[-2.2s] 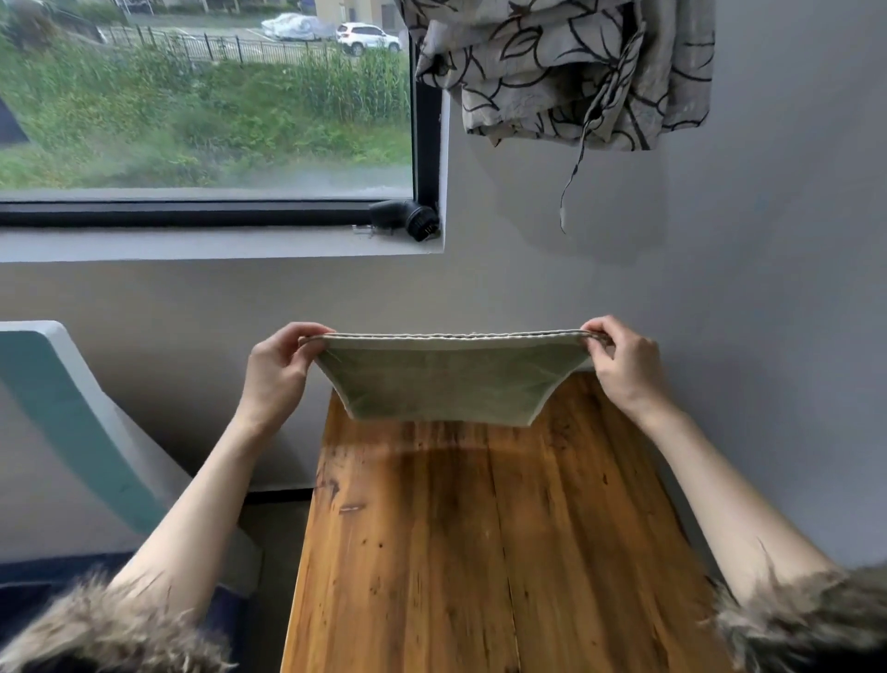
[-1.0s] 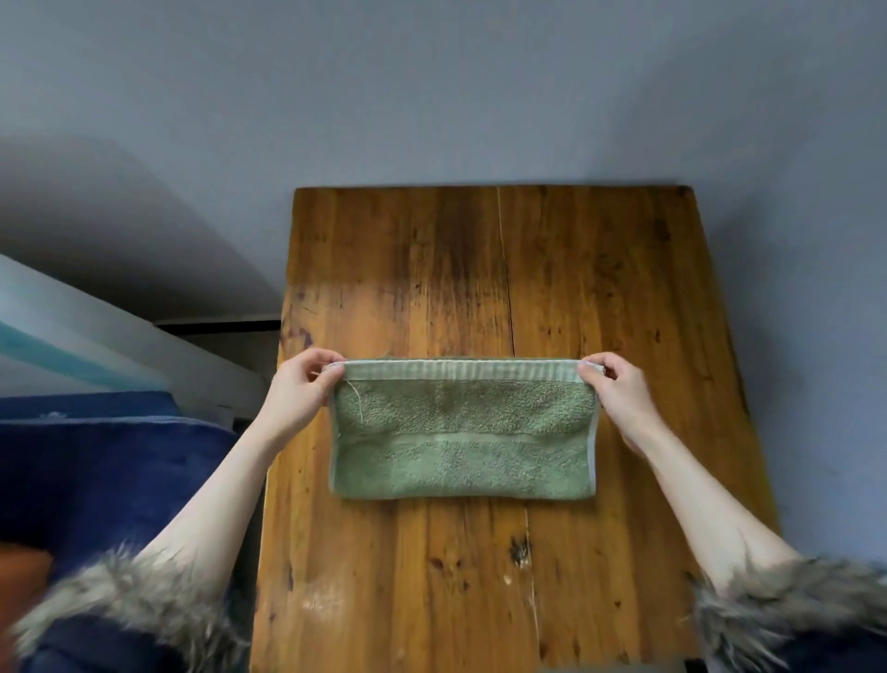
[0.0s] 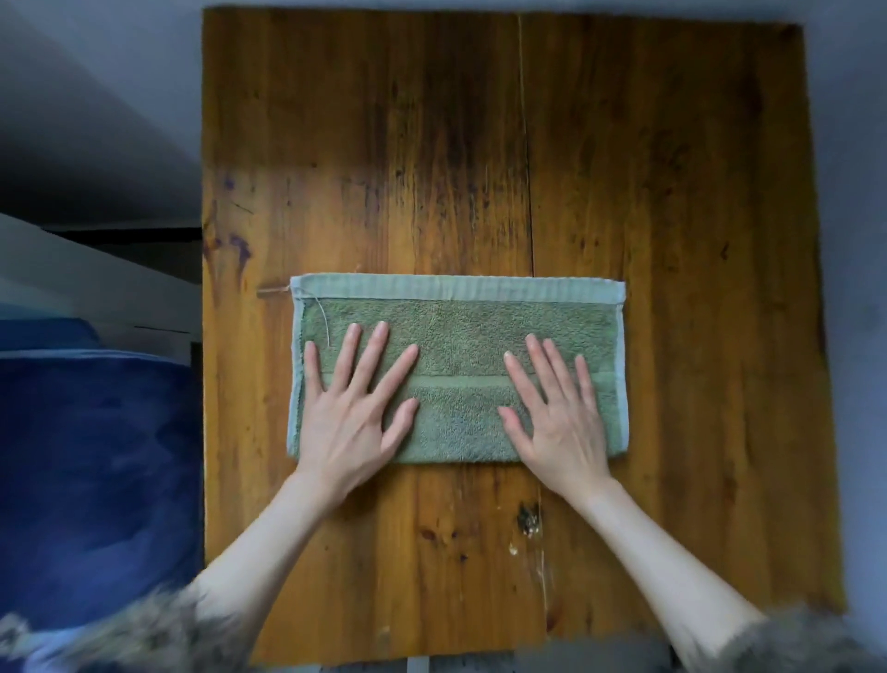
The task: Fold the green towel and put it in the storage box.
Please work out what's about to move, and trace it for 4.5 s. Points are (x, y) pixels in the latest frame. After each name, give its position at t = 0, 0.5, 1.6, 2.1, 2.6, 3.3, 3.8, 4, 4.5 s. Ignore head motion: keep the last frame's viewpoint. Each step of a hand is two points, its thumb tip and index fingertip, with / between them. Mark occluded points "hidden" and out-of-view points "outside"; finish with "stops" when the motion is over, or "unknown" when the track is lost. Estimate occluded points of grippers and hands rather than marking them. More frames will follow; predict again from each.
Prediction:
green towel: (459, 369) (459, 369) (418, 326) (422, 327) (486, 335) (522, 339) (513, 339) (511, 342) (512, 347)
left hand: (412, 400)/(408, 349) (373, 317)/(361, 268) (271, 260)/(263, 265) (315, 266)/(317, 269) (558, 351)/(552, 337) (501, 366)/(493, 322) (548, 411)/(505, 329) (552, 415)/(509, 329) (514, 305)/(510, 252)
right hand: (499, 403)/(508, 350) (534, 327)/(566, 275) (407, 339)/(422, 285) (455, 319)/(448, 282) (585, 378)/(570, 356) (582, 322)/(585, 317) (579, 301)/(575, 305) (607, 311)/(616, 298) (539, 341)/(564, 294)

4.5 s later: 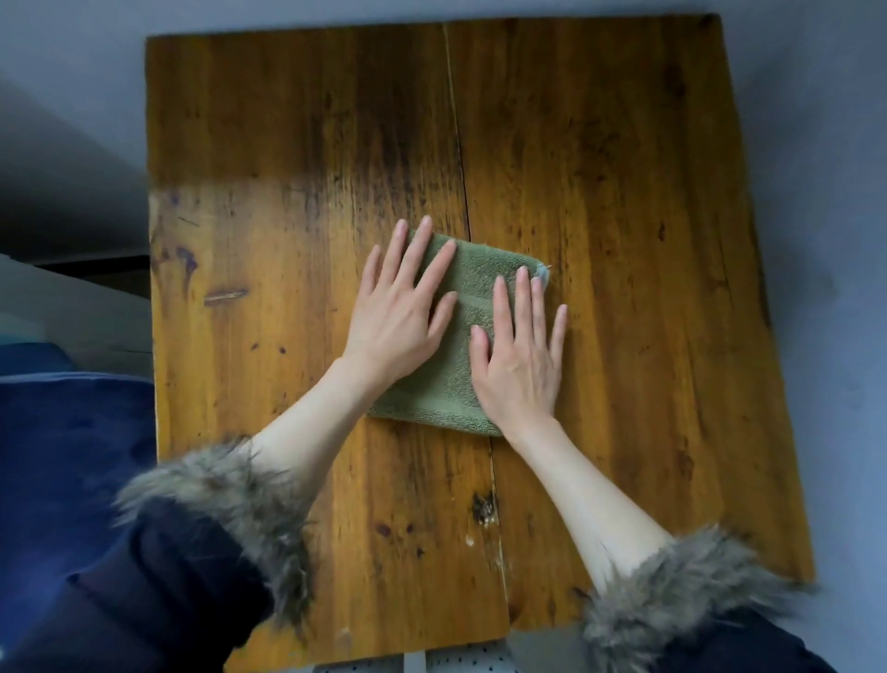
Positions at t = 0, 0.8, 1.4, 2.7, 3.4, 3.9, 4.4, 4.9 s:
green towel: (457, 336) (454, 404) (453, 413) outside outside outside outside outside
left hand: (450, 293)/(445, 243) (363, 374)/(349, 378) (392, 376)/(375, 368) outside outside outside outside outside
right hand: (479, 327)/(503, 280) (522, 391)/(561, 366) (526, 415)/(523, 426) (66, 597)/(41, 583) outside outside outside outside

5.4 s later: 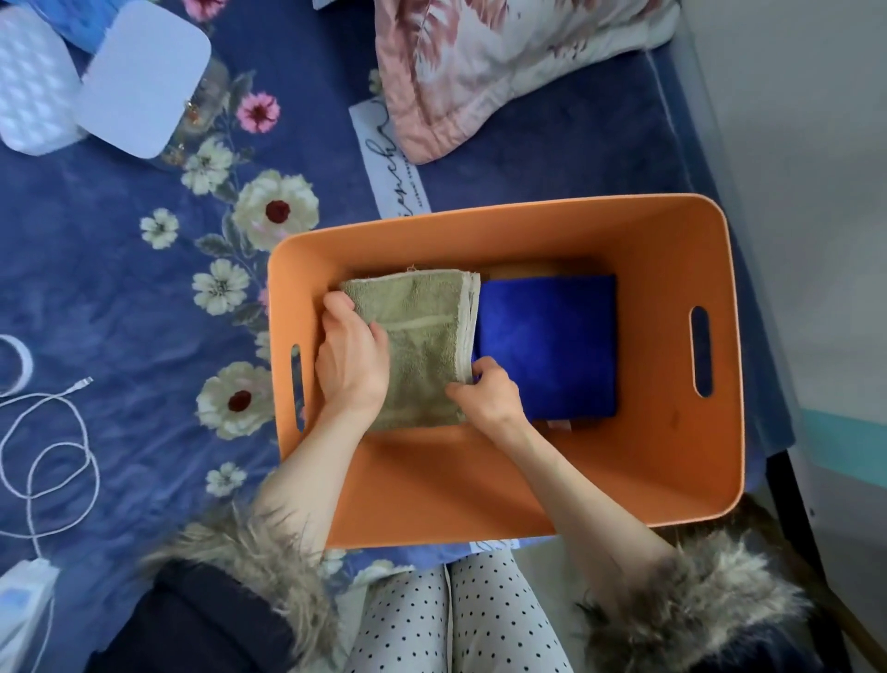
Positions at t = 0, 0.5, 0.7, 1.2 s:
left hand: (367, 317)/(346, 305) (452, 394)/(435, 308) (455, 390)/(440, 305) (564, 472)/(561, 378)
right hand: (451, 385)/(463, 376) (461, 401)/(477, 375) (470, 394)/(487, 360) (638, 509)/(691, 443)

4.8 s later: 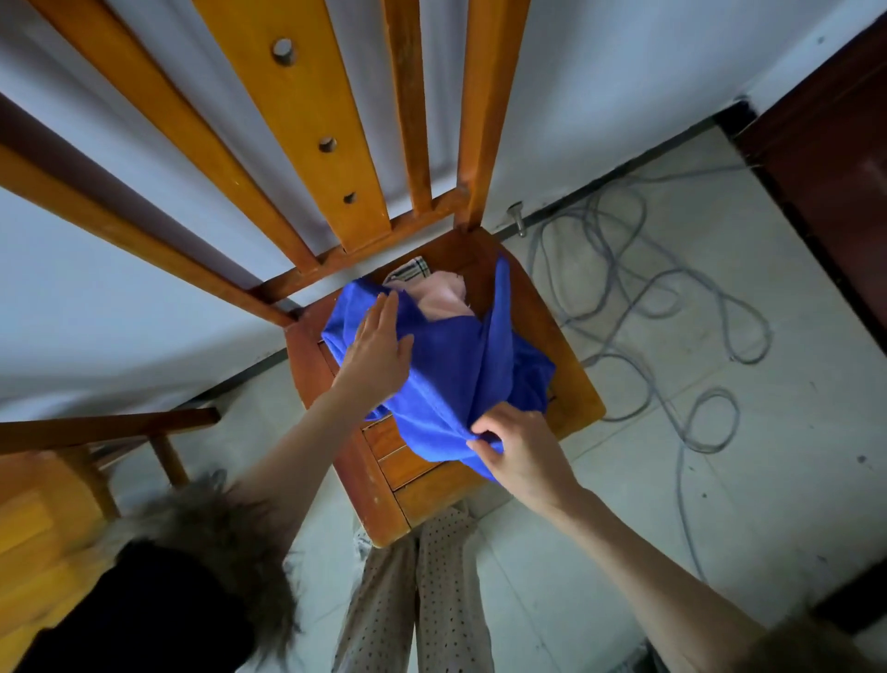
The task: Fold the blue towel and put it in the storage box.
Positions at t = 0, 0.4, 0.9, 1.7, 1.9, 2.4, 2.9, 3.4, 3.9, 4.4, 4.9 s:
blue towel: (446, 375) (453, 391) (458, 402) hidden hidden hidden hidden hidden hidden outside outside
left hand: (408, 334)/(391, 290) (430, 351)/(430, 341) (398, 360)/(401, 342) unknown
right hand: (472, 440)/(475, 437) (482, 364)/(483, 337) (502, 341)/(506, 334) unknown

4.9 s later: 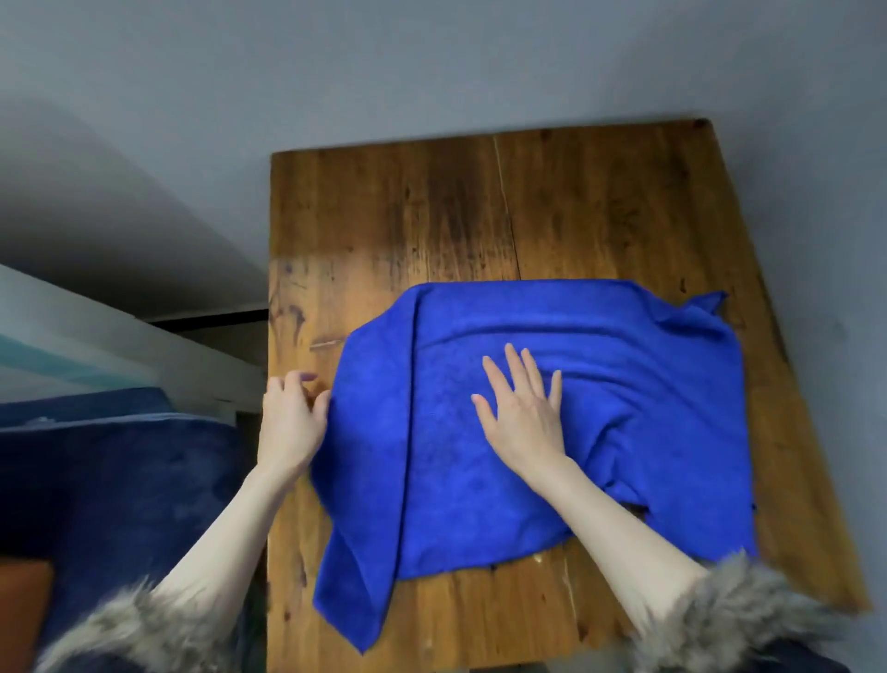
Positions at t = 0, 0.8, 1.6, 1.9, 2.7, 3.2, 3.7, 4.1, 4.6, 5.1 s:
blue towel: (527, 423) (494, 415) (497, 416) (500, 411) (487, 406) (499, 415) (499, 415) (495, 413) (516, 409) (522, 411)
left hand: (327, 391)/(314, 380) (304, 336)/(302, 327) (351, 352)/(331, 310) (297, 306)/(289, 279) (261, 295)/(249, 296) (349, 338)/(334, 300) (538, 419)/(533, 374) (583, 421)/(564, 371) (586, 419)/(573, 374) (586, 417)/(574, 374)
right hand: (477, 391)/(489, 351) (437, 405)/(458, 367) (437, 403)/(459, 364) (437, 403)/(459, 364) (438, 404)/(459, 363) (437, 402)/(458, 363) (657, 381)/(658, 366) (725, 383)/(734, 385) (753, 370)/(741, 373) (744, 368)/(747, 369)

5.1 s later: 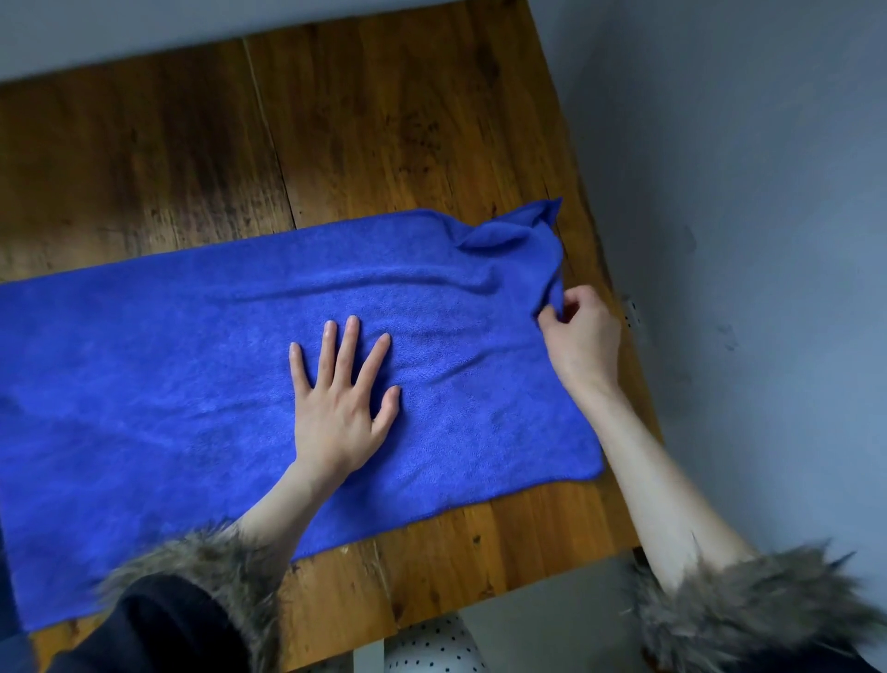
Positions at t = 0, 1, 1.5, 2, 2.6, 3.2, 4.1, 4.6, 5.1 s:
blue towel: (298, 395) (306, 387) (315, 387) (325, 385) (334, 388) (333, 380) (319, 382) (168, 444) (130, 450)
left hand: (391, 385)/(378, 336) (389, 384)/(375, 339) (400, 383)/(400, 340) (440, 406)/(441, 361) (528, 410)/(528, 397) (541, 395)/(525, 392) (559, 411)/(550, 412) (205, 511)/(179, 515) outside
right hand: (552, 303)/(556, 303) (599, 198)/(605, 210) (603, 350)/(592, 349) (648, 420)/(653, 421) (617, 396)/(597, 417) (597, 216)/(601, 222) (643, 209)/(642, 206) (284, 166)/(289, 170) outside

